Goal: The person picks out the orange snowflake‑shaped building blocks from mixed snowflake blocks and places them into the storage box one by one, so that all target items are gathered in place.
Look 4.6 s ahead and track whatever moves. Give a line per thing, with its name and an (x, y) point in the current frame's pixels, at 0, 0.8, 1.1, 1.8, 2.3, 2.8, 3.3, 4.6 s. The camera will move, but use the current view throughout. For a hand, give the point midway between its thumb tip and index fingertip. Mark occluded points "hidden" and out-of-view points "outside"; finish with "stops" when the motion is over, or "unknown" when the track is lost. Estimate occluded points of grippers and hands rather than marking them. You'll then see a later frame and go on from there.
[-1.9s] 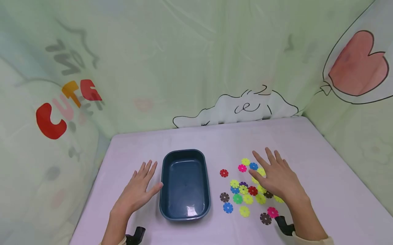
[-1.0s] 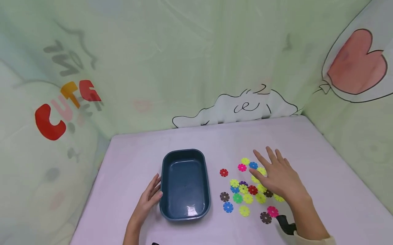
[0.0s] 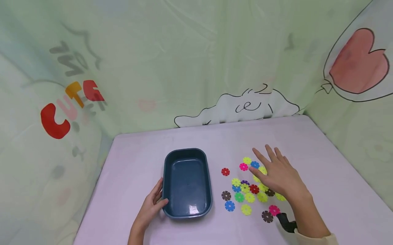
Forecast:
yellow snowflake block: (236, 182) (236, 182) (236, 182) (236, 182) (234, 181) (234, 184) (233, 183) (177, 188)

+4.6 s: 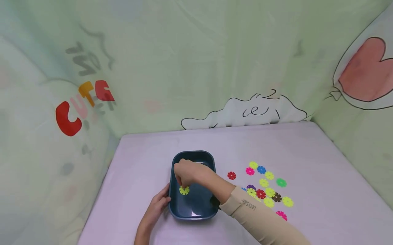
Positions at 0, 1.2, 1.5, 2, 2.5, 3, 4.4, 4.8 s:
yellow snowflake block: (184, 190) (182, 205) (183, 207) (183, 208) stops
right hand: (191, 187) (190, 200) (191, 202) (191, 203) (190, 193) (191, 186) (280, 170) (283, 177)

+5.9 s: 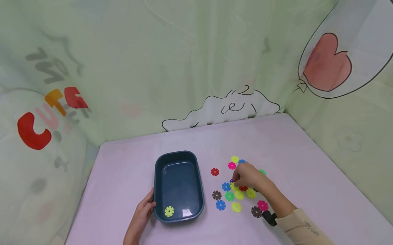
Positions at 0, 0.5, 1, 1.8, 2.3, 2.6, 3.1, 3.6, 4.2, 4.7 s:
yellow snowflake block: (234, 186) (234, 186) (233, 184) (235, 183) (229, 172) (227, 172) (214, 172) (193, 173) (172, 175) (170, 179)
right hand: (242, 185) (242, 188) (242, 185) (243, 181) (238, 171) (236, 171) (223, 170) (200, 171) (181, 172) (178, 176)

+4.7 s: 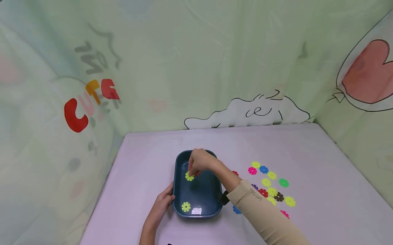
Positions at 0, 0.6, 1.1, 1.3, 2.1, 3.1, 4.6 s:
yellow snowflake block: (190, 176) (184, 181) (185, 188) (185, 193) stops
right hand: (198, 174) (193, 177) (194, 184) (194, 188) (193, 191) (193, 188) (215, 173)

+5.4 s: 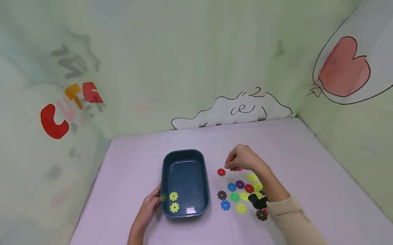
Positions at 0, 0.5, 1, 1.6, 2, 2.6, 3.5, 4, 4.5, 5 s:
yellow snowflake block: (241, 208) (241, 208) (241, 208) (241, 208) (241, 208) (239, 206) (240, 208) (236, 204) (224, 181) (219, 171)
right hand: (234, 167) (239, 171) (241, 176) (243, 192) (246, 202) (246, 205) (247, 206) (244, 200) (233, 177) (227, 167)

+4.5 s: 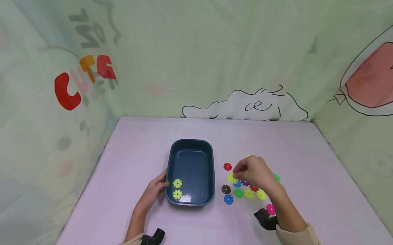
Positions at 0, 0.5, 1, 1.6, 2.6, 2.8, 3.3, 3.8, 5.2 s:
yellow snowflake block: (233, 178) (229, 168) (211, 163) (190, 158) (178, 167) (178, 170) (179, 173) stops
right hand: (242, 176) (239, 165) (221, 159) (200, 155) (189, 163) (188, 166) (189, 168) (189, 169) (203, 153)

